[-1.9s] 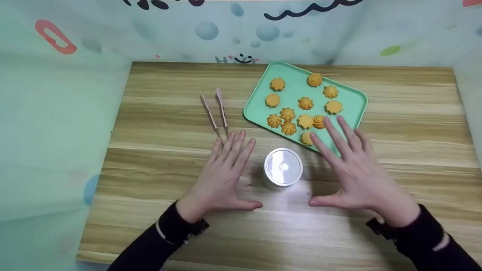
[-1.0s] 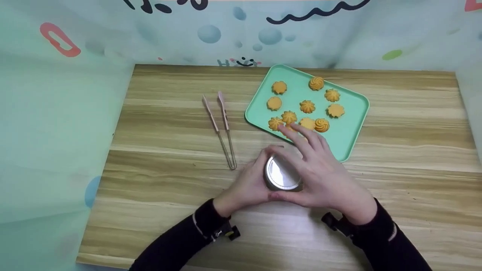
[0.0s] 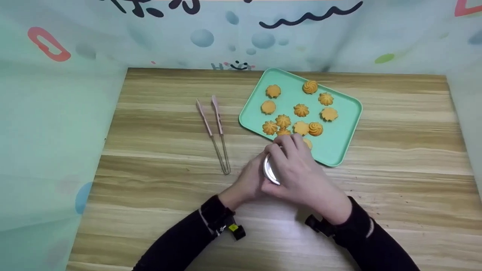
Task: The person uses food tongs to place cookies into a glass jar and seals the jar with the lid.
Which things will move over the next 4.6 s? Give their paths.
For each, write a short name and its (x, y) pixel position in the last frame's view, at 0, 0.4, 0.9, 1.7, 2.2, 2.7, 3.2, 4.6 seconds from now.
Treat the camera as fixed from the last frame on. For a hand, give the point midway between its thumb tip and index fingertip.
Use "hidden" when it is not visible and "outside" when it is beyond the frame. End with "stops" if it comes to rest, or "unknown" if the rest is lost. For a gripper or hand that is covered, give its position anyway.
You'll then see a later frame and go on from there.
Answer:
round silver jar lid: (279, 166) (279, 166) (279, 169) (281, 178) (279, 162) stops
left hand: (279, 157) (280, 160) (282, 165) (291, 171) (282, 159) (280, 157) (280, 159) (283, 160)
right hand: (266, 161) (263, 158) (262, 167) (263, 184) (268, 161) (269, 157) stops

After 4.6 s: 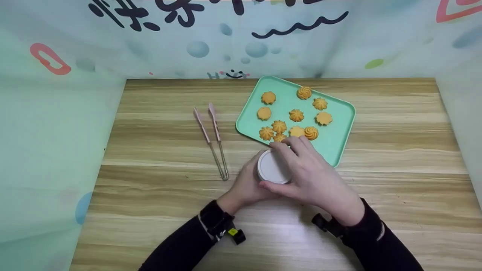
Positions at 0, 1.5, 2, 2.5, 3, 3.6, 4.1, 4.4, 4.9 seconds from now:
right hand: (265, 162) (260, 164) (263, 163) (262, 171) (264, 173) (262, 164) (267, 163) (267, 164) (265, 169)

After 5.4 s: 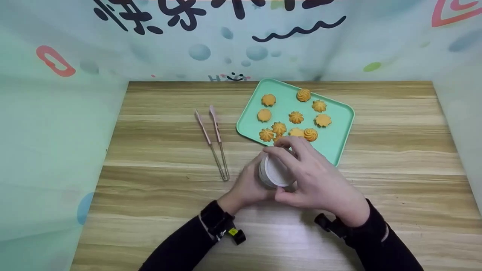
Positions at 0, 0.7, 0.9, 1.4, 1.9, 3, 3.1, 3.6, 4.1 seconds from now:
round silver jar lid: (281, 168) (293, 156) (307, 149) (313, 169) (310, 185) stops
right hand: (271, 164) (290, 149) (304, 143) (310, 162) (303, 182) (301, 185) (302, 185) (308, 158) (274, 126)

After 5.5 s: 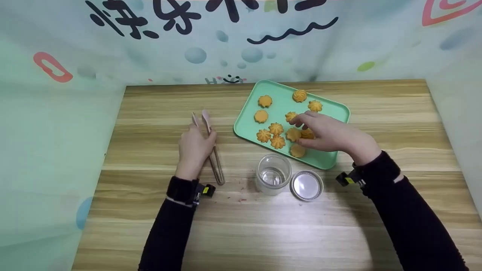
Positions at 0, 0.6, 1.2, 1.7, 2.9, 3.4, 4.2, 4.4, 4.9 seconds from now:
pink-tipped metal tongs: (210, 147) (204, 134) (224, 114) (254, 125) (286, 138) (304, 127) (322, 120) (323, 120) (327, 125)
left hand: (208, 128) (195, 112) (209, 106) (238, 117) (259, 130) (254, 129) (272, 170) (277, 171) (278, 169)
right hand: (294, 129) (300, 124) (293, 116) (287, 124) (273, 134) (292, 121) (310, 115) (309, 115) (312, 119)

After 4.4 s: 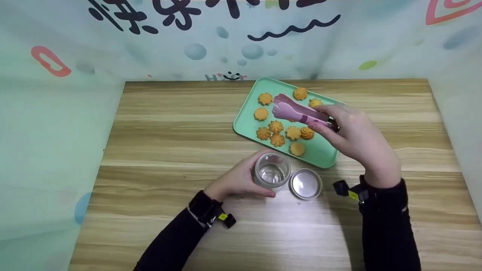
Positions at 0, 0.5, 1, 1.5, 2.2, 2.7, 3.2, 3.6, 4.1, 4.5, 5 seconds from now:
pink-tipped metal tongs: (322, 120) (327, 124) (335, 127) (339, 131) (335, 136) (332, 139) (337, 138) (335, 135) (325, 159) (325, 165) (326, 166)
flat flower-shaped cookie: (293, 132) (293, 132) (293, 132) (293, 132) (293, 132) (293, 133) (297, 130) (288, 128) (269, 158) (269, 167) (275, 177)
right hand: (309, 114) (312, 117) (317, 120) (322, 123) (316, 130) (313, 135) (318, 131) (317, 130) (304, 157) (300, 165) (300, 166)

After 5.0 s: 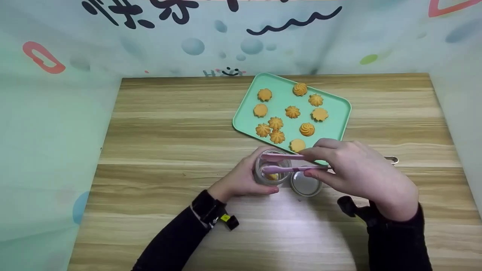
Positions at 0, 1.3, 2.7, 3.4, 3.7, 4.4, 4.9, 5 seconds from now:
pink-tipped metal tongs: (328, 162) (347, 135) (346, 137) (338, 133) (341, 132) (342, 148) (337, 160) (336, 160)
swirled golden cookie: (307, 129) (307, 129) (305, 128) (293, 128) (293, 125) (276, 142) (271, 158) (270, 159)
right hand: (301, 162) (333, 128) (334, 131) (326, 128) (329, 127) (326, 143) (317, 157) (316, 158)

